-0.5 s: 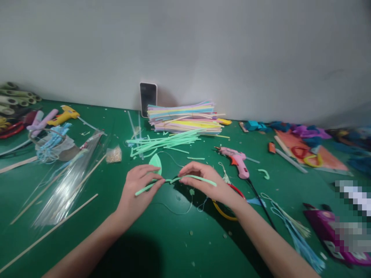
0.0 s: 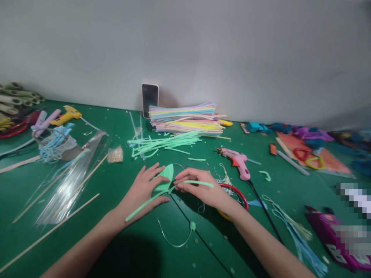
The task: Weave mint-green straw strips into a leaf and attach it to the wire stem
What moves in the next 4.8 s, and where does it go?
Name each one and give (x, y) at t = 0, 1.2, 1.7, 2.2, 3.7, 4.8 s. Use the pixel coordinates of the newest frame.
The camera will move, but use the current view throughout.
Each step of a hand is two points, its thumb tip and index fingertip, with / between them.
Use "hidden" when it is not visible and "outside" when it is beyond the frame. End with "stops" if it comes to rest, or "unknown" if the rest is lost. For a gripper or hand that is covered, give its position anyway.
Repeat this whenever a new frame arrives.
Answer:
mint-green woven leaf on wire stem: (165, 178) (167, 170) (166, 173) (165, 174) (172, 157) (167, 165)
mint-green fuzzy strip: (170, 190) (170, 191) (171, 188) (171, 186) (178, 167) (172, 182)
left hand: (168, 197)/(168, 183) (168, 190)/(171, 191) (166, 191)/(170, 194) (163, 192)/(167, 199) (142, 167)/(138, 170) (175, 174)/(172, 174)
right hand: (178, 185)/(176, 181) (172, 194)/(170, 194) (174, 185)/(174, 188) (174, 183)/(175, 185) (190, 168)/(191, 168) (220, 143)/(206, 147)

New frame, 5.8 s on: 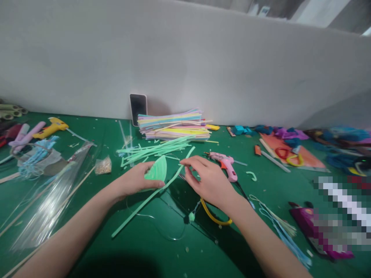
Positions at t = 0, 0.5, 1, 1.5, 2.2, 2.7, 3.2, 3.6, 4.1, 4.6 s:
mint-green woven leaf on wire stem: (158, 171) (161, 173) (161, 175) (168, 190) (162, 180) (161, 176) (160, 173) (159, 175) (169, 197) (167, 200)
mint-green fuzzy strip: (159, 191) (160, 194) (161, 197) (165, 213) (159, 200) (160, 196) (161, 194) (158, 198) (164, 224) (166, 221)
left hand: (167, 184)/(169, 172) (169, 188)/(174, 177) (169, 191)/(172, 182) (174, 206)/(175, 202) (171, 190)/(173, 188) (170, 180)/(170, 182) (173, 186)/(165, 185) (168, 192)/(164, 190) (176, 220)/(163, 223) (182, 206)/(181, 204)
right hand: (187, 169)/(179, 165) (179, 171)/(171, 163) (196, 190)/(188, 184) (189, 174)/(191, 178) (192, 160)/(192, 159) (170, 189)/(171, 191) (179, 182)/(175, 182) (192, 175)/(187, 173) (185, 174)/(193, 179) (181, 169)/(188, 177)

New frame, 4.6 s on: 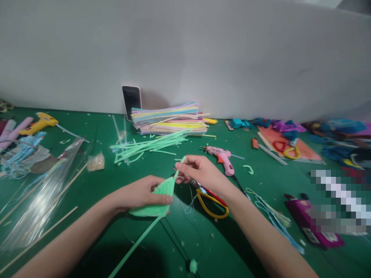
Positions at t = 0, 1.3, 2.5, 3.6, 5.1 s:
mint-green woven leaf on wire stem: (161, 196) (136, 163) (128, 150) (135, 155) (153, 189)
mint-green fuzzy strip: (159, 217) (150, 159) (147, 144) (152, 157) (167, 200)
left hand: (176, 202)/(176, 199) (142, 145)/(145, 149) (134, 141)/(124, 135) (151, 159)/(145, 151) (168, 178)/(167, 180)
right hand: (174, 164)/(183, 172) (175, 178)/(173, 177) (173, 173)/(183, 149) (179, 169)/(169, 155) (165, 192)/(173, 188)

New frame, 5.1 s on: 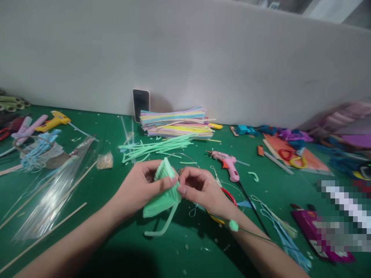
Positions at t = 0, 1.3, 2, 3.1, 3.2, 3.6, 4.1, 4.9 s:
mint-green woven leaf on wire stem: (163, 190) (162, 185) (169, 181) (157, 159) (154, 156) (164, 163) (162, 167) (164, 168)
mint-green fuzzy strip: (177, 201) (173, 196) (178, 194) (170, 158) (169, 158) (179, 165) (180, 168) (183, 171)
left hand: (178, 180)/(176, 182) (173, 166)/(174, 160) (179, 182)/(163, 185) (162, 154)/(160, 153) (161, 154)/(159, 153) (178, 172)/(176, 164) (175, 174)/(167, 182) (179, 175)/(175, 177)
right hand: (174, 194)/(182, 190) (172, 189)/(176, 185) (176, 177)/(180, 182) (186, 189)/(172, 161) (189, 187)/(172, 163) (179, 174)/(179, 170) (179, 173)/(181, 175) (179, 175)/(180, 177)

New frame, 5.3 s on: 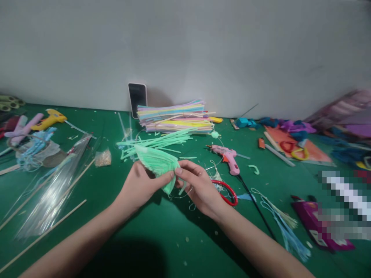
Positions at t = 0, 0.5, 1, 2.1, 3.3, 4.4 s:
mint-green woven leaf on wire stem: (160, 164) (162, 164) (164, 158) (149, 145) (151, 148) (141, 150)
mint-green fuzzy strip: (178, 165) (180, 165) (181, 161) (166, 145) (165, 146) (159, 148)
left hand: (175, 171)/(171, 170) (178, 172)/(178, 166) (178, 169)/(173, 160) (171, 162)/(162, 164) (168, 162)/(165, 165) (161, 153)/(162, 156)
right hand: (175, 171)/(176, 167) (176, 168)/(179, 173) (178, 168)/(178, 166) (180, 164)/(178, 166) (160, 184)/(165, 184) (165, 183)/(159, 182)

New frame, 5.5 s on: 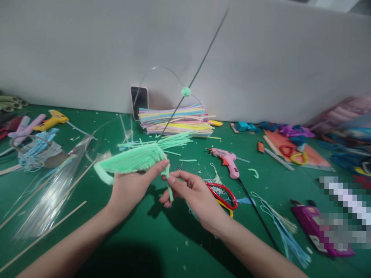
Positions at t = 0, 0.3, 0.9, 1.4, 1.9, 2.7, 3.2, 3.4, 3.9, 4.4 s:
mint-green woven leaf on wire stem: (136, 160) (136, 162) (146, 157) (145, 158) (155, 158) (145, 150) (140, 156) (137, 154) (143, 154) (153, 157)
mint-green fuzzy strip: (159, 150) (160, 152) (163, 154) (162, 151) (170, 154) (162, 147) (160, 153) (158, 151) (162, 149) (170, 155)
left hand: (167, 160)/(165, 161) (167, 162)/(165, 161) (170, 160)/(167, 159) (169, 164)/(170, 168) (174, 167)/(173, 178) (168, 159)/(167, 161) (168, 158)/(168, 161) (165, 155)/(164, 155) (166, 157)/(172, 153) (175, 167)/(178, 166)
right hand: (167, 175)/(164, 181) (172, 173)/(164, 180) (170, 183)/(170, 180) (176, 182)/(173, 185) (178, 174)/(177, 176) (178, 174)/(183, 172) (176, 184)/(169, 185) (175, 187)/(169, 190) (179, 157)/(170, 165) (186, 167)/(177, 170)

